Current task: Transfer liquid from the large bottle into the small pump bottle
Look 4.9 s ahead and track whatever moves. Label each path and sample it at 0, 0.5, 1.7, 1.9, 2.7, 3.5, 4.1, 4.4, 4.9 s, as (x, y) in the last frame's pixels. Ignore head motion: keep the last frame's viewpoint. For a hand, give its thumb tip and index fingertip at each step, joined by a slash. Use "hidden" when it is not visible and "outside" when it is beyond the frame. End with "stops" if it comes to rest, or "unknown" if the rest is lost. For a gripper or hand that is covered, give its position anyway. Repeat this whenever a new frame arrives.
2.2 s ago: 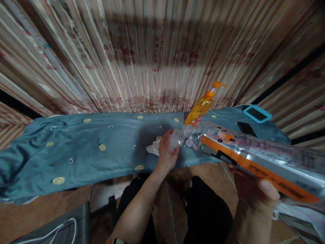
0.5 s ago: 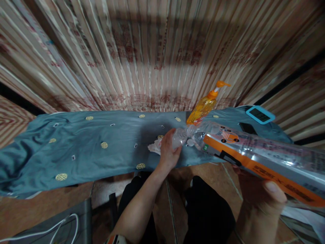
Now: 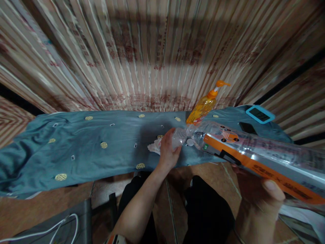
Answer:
large clear plastic bottle with orange label: (265, 159) (264, 159) (264, 159) (263, 159) (263, 159) (263, 159) (264, 158) (264, 156) (264, 152)
right hand: (263, 176)/(260, 161) (264, 175)/(260, 163) (264, 176)/(261, 162) (263, 176)/(259, 164) (262, 177)/(262, 157) (262, 176)/(258, 157) (265, 175)/(261, 157) (276, 179)/(261, 155) (282, 174)/(258, 155)

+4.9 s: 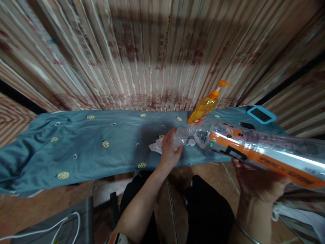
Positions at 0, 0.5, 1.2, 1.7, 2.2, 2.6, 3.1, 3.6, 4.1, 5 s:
right hand: (286, 174)/(262, 155) (277, 168)/(260, 152) (275, 169)/(263, 157) (278, 170)/(266, 153) (277, 170)/(269, 154) (278, 173)/(268, 154) (277, 172)/(271, 157) (278, 172)/(269, 155) (275, 171)/(270, 158) (277, 173)/(273, 160)

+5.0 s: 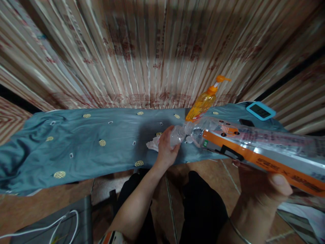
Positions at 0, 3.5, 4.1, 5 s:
right hand: (272, 170)/(269, 157) (269, 164)/(258, 153) (270, 169)/(268, 156) (271, 172)/(267, 151)

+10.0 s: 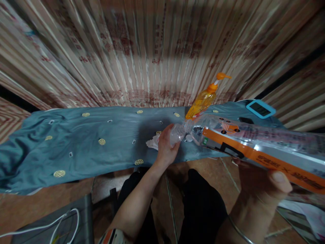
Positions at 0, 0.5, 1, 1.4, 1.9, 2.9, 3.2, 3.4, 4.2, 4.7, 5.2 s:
large clear plastic bottle with orange label: (265, 150) (264, 150) (264, 150) (264, 150) (264, 150) (265, 150) (267, 146) (267, 143) (271, 148) (269, 150) (269, 154)
right hand: (269, 167)/(270, 152) (272, 168)/(269, 150) (269, 168)/(267, 147) (271, 169)/(268, 145) (271, 167)/(269, 150) (271, 169)/(266, 156) (270, 165)/(266, 153) (268, 160)/(263, 154) (283, 171)/(269, 150) (281, 170)/(272, 151) (283, 170)/(281, 153)

